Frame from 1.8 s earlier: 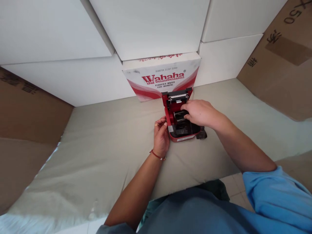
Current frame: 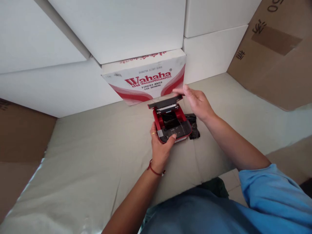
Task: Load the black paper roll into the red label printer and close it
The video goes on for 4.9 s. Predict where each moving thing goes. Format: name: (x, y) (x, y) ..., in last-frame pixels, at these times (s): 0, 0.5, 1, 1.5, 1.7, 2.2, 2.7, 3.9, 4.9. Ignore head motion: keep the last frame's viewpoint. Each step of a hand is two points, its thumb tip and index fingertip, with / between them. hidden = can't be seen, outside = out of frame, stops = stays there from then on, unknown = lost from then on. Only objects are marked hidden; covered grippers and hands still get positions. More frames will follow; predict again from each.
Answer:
black paper roll: (169, 118) (169, 118) (169, 118) (169, 118) (169, 118) (169, 118) (171, 121) (206, 119) (206, 119)
black paper roll: (191, 118) (191, 118) (191, 118) (191, 118) (191, 118) (191, 118) (191, 118) (192, 117) (170, 118)
right hand: (183, 85)/(170, 91) (182, 123)/(173, 122) (184, 123)/(174, 121) (188, 131)/(177, 129) (189, 132)/(180, 133) (185, 136)/(178, 134) (175, 114)/(175, 118) (194, 117)/(187, 113) (172, 115)/(165, 112)

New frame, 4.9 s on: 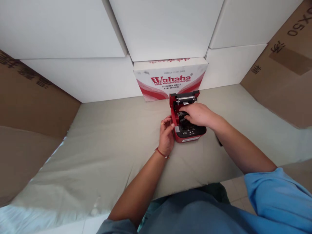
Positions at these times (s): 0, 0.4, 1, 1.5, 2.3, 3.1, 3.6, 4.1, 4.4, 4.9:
left hand: (174, 123)/(170, 120) (173, 122)/(169, 118) (187, 132)/(172, 116) (186, 132)/(171, 117) (177, 122)/(169, 113) (189, 141)/(197, 134) (172, 127)/(165, 122) (176, 128)/(166, 115) (177, 128)/(166, 114) (175, 127)/(169, 119)
right hand: (187, 116)/(180, 112) (195, 130)/(186, 128) (196, 142)/(189, 132) (205, 86)/(193, 82) (200, 124)/(191, 121) (207, 130)/(198, 123) (203, 134)/(194, 133) (200, 140)/(195, 135) (201, 140)/(196, 137) (192, 116)/(189, 119)

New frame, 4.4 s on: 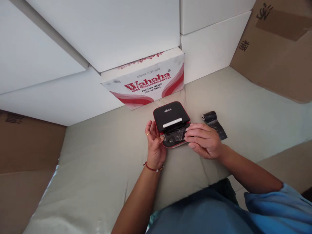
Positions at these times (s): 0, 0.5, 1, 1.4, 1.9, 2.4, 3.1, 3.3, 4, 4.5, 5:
black paper roll: (209, 117) (209, 117) (209, 117) (209, 117) (210, 116) (211, 117) (174, 122) stops
black paper roll: hidden (171, 124) (171, 124) (196, 112) (193, 116) stops
left hand: (164, 135)/(151, 121) (161, 135)/(156, 125) (161, 135)/(157, 126) (161, 134)/(157, 125) (161, 134)/(157, 126) (160, 134)/(157, 126) (161, 134)/(157, 126) (161, 133)/(157, 125) (173, 134)/(160, 123) (165, 130)/(160, 126) (178, 140)/(161, 122)
right hand: (189, 145)/(183, 143) (177, 119)/(176, 121) (177, 121)/(173, 119) (198, 111)/(197, 111) (212, 117)/(207, 113) (222, 121)/(207, 115) (175, 116)/(168, 111) (177, 129)/(170, 128) (190, 146)/(179, 138) (185, 146)/(176, 137) (188, 143)/(178, 130)

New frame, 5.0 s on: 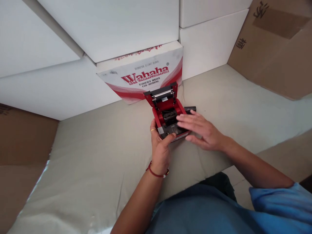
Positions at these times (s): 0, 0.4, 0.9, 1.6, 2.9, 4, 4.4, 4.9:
black paper roll: (169, 116) (169, 116) hidden hidden (171, 118) (197, 107) stops
black paper roll: (191, 110) (191, 110) (191, 110) (191, 110) hidden (219, 89) (174, 112) (169, 114)
left hand: (176, 132)/(159, 116) (176, 132)/(158, 116) (176, 132)/(160, 117) (160, 125)/(156, 116) stops
right hand: (186, 135)/(176, 121) (181, 77)/(167, 74) (184, 121)/(175, 112) (186, 121)/(176, 115) (166, 114)/(167, 115) (214, 98)/(211, 94) (174, 112)/(169, 110) (179, 129)/(170, 125)

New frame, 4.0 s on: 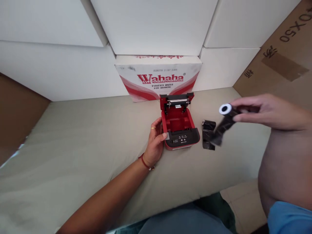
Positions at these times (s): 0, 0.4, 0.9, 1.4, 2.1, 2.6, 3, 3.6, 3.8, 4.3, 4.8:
black paper roll: (231, 110) (179, 121) (177, 123) (177, 123) (177, 123) (177, 123) (177, 123) (177, 123) (177, 123) (177, 125) (209, 111)
right hand: (226, 118)/(221, 112) (180, 121)/(175, 118) (186, 140)/(176, 134) (190, 151)/(180, 141) (195, 95)/(183, 95) (194, 128)/(183, 124) (195, 126)/(184, 123) (190, 143)/(184, 140) (188, 140)/(183, 139) (178, 118)/(175, 122) (204, 118)/(202, 113)

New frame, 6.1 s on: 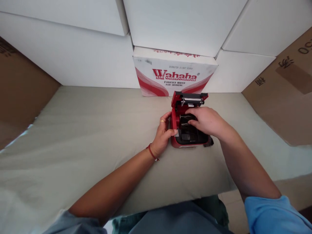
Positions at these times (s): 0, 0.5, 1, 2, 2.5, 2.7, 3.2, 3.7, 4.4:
black paper roll: (187, 120) (185, 121) (185, 121) hidden hidden hidden hidden (186, 121) (221, 122)
right hand: (189, 120)/(183, 115) (190, 129)/(183, 122) (193, 149)/(187, 132) (202, 122)/(190, 120) (202, 130)/(191, 124) (205, 136)/(190, 129) (203, 145)/(190, 143) (192, 123)/(188, 127) (214, 126)/(214, 120)

